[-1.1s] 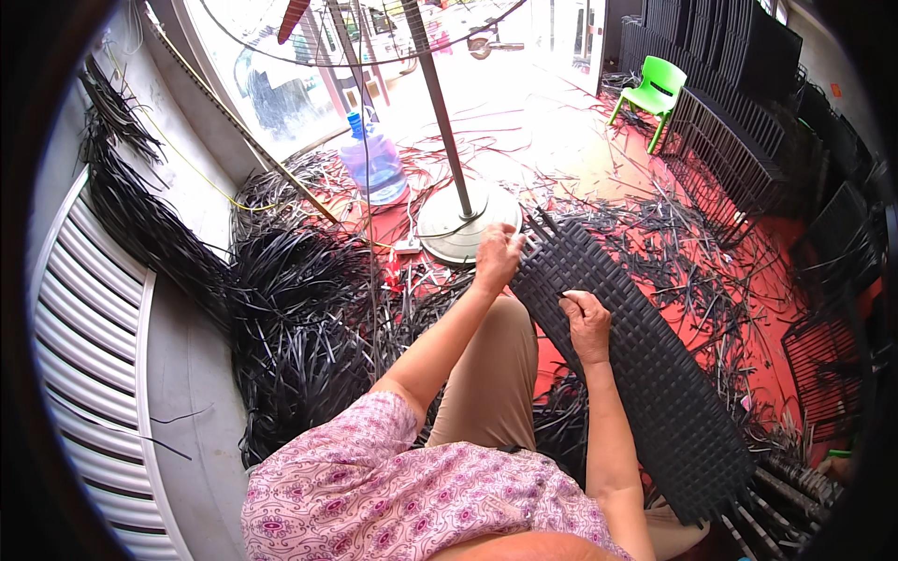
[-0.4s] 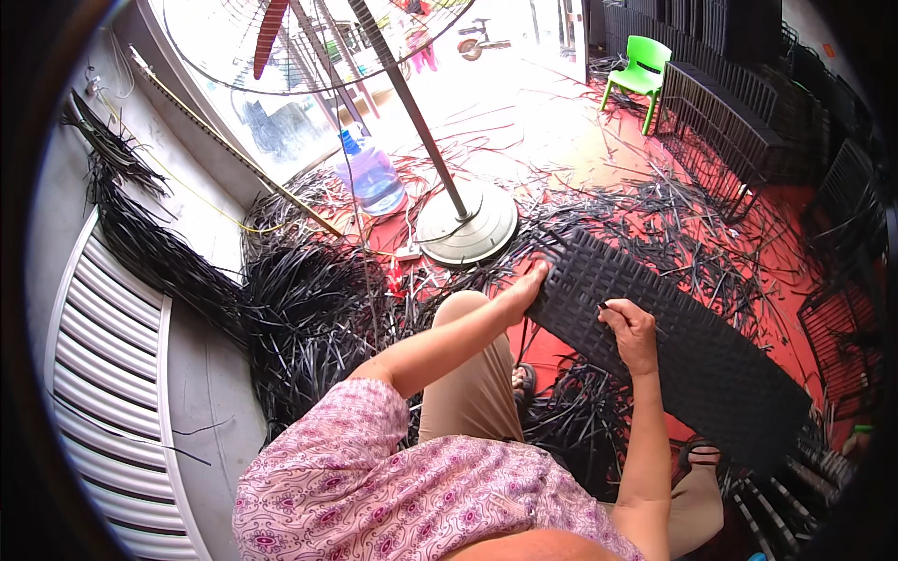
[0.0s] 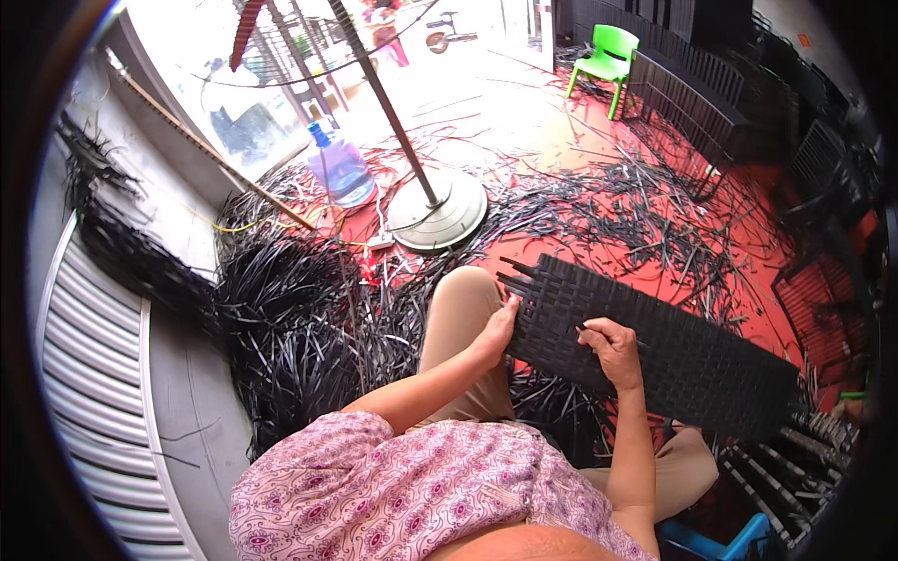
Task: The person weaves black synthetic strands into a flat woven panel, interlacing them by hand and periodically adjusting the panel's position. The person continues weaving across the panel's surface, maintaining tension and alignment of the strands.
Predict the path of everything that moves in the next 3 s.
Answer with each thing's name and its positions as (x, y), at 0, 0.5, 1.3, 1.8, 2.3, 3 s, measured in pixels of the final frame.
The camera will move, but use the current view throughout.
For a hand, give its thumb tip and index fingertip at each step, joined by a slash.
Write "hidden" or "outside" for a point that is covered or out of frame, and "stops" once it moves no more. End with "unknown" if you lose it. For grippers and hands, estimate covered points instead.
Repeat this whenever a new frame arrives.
black woven panel: (650, 351) (651, 371) (642, 369) (644, 357) stops
short black synthetic strand: (581, 328) (575, 349) (586, 330) (594, 309) (578, 313) (580, 320)
left hand: (516, 298)/(537, 313) (510, 317)/(499, 290) (548, 391)/(555, 385) (552, 327)/(555, 318) (567, 322)/(559, 304) (566, 324)/(558, 305)
right hand: (586, 334)/(584, 331) (577, 353)/(578, 349) (589, 337)/(583, 332) (594, 313)/(591, 305) (581, 319)/(584, 311) (585, 324)/(587, 316)

